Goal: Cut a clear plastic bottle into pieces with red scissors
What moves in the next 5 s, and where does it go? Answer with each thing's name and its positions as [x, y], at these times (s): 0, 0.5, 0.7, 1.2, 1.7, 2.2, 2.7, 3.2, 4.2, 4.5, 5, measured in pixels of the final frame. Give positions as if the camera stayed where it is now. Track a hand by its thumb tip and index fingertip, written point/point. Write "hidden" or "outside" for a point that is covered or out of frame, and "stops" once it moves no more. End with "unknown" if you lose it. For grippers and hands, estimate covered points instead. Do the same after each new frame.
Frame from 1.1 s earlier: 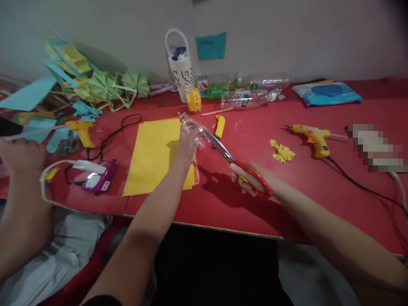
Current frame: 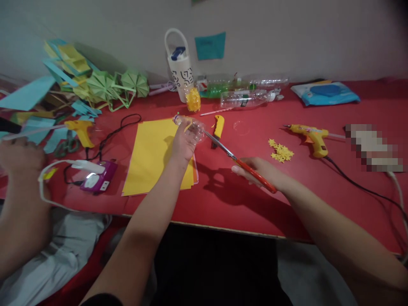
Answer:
left hand: [184, 117]/[188, 123] [184, 119]/[190, 122] [185, 118]/[192, 122] [196, 125]/[196, 124] [200, 124]/[195, 124] [198, 121]/[193, 124] [198, 121]/[194, 124] [198, 120]/[193, 124] [195, 121]/[191, 124] [201, 121]/[194, 122] [200, 122]/[195, 122]
right hand: [225, 172]/[244, 176] [225, 168]/[241, 176] [224, 169]/[240, 177] [223, 167]/[241, 176] [223, 169]/[238, 179] stops

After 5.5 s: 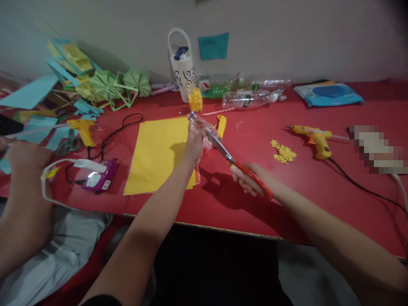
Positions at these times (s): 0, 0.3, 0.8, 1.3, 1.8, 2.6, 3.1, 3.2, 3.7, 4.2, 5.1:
red-handled scissors: [235, 162] [236, 163] [235, 162] [235, 161] [235, 160] [236, 160] [236, 159] [236, 159] [236, 159] [238, 159] [244, 154]
clear plastic bottle top piece: [202, 129] [202, 128] [204, 130] [207, 131] [207, 130] [207, 131] [209, 133] [209, 132] [209, 133] [210, 133] [217, 137]
left hand: [208, 122]/[200, 123] [209, 122]/[201, 123] [210, 124]/[204, 124] [213, 127]/[207, 126] [214, 128]/[207, 125] [216, 132]/[207, 120] [217, 133]/[210, 124] [218, 134]/[210, 125] [218, 134]/[211, 127] [216, 134]/[209, 125] [219, 132]/[219, 125]
right hand: [221, 167]/[238, 180] [222, 168]/[238, 179] [221, 165]/[237, 179] [221, 165]/[238, 179] [225, 163]/[238, 179] [224, 161]/[238, 178] [223, 161]/[237, 177] [223, 161]/[237, 177] [221, 164]/[240, 177] [226, 161]/[239, 177] [226, 160]/[247, 164]

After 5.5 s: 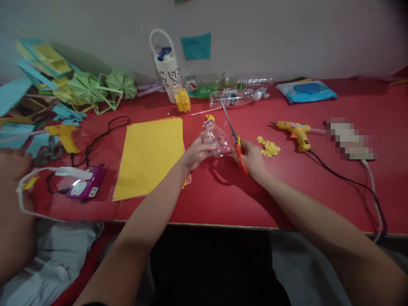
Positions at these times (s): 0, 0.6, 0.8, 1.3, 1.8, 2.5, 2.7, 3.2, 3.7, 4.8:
red-handled scissors: [236, 141] [233, 138] [234, 142] [237, 140] [228, 150] [227, 156] [223, 161] stops
clear plastic bottle top piece: [215, 139] [217, 139] [214, 139] [210, 140] [208, 142] [182, 130] [177, 130] [184, 130] stops
left hand: [216, 145]/[216, 130] [216, 139]/[218, 132] [214, 137]/[212, 129] [216, 145]/[206, 133] [212, 141]/[204, 134] [182, 124]/[179, 126] [178, 124]/[175, 125] [188, 125]/[182, 126] stops
right hand: [228, 149]/[239, 153] [229, 149]/[240, 151] [228, 149]/[240, 151] [222, 149]/[228, 156] [221, 157]/[227, 159] [215, 166]/[233, 167] [214, 172]/[234, 174] [214, 171]/[231, 175] stops

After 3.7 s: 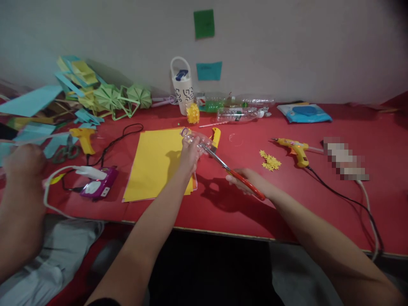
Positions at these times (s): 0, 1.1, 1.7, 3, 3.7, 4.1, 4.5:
clear plastic bottle top piece: [195, 140] [195, 140] [198, 140] [200, 142] [201, 143] stops
left hand: [199, 135]/[193, 136] [199, 135]/[192, 135] [202, 138]/[194, 133] [202, 139]/[195, 135] [204, 144]/[200, 138] [202, 144]/[199, 137] [206, 147]/[203, 139]

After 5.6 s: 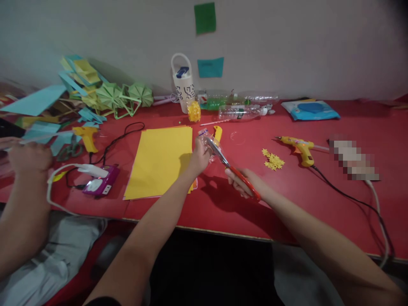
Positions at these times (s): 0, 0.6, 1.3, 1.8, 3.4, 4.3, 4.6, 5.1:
clear plastic bottle top piece: [207, 144] [206, 144] [205, 143] [204, 142] hidden [195, 140] stops
right hand: [220, 171]/[231, 182] [218, 173]/[233, 183] [220, 169]/[233, 182] [224, 164]/[235, 179] [222, 179]/[237, 186] [217, 177]/[234, 185] stops

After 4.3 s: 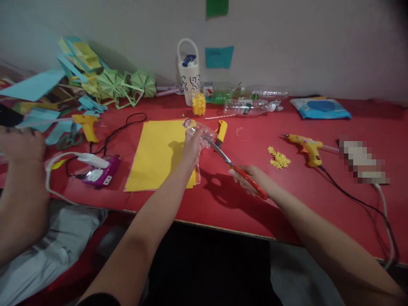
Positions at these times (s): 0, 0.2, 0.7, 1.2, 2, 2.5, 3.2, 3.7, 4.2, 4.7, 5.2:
clear plastic bottle top piece: [200, 133] [202, 133] [202, 133] [202, 133] [204, 133] [203, 134] [204, 133] [208, 134] [208, 134] [210, 135] [211, 136]
left hand: [203, 127]/[197, 129] [205, 129]/[199, 128] [205, 128]/[198, 128] [204, 129]/[199, 129] [208, 129]/[202, 129] [206, 130]/[203, 130] [207, 130]/[205, 130] [215, 131]/[211, 126] [215, 132]/[210, 130] [215, 139]/[212, 129] unknown

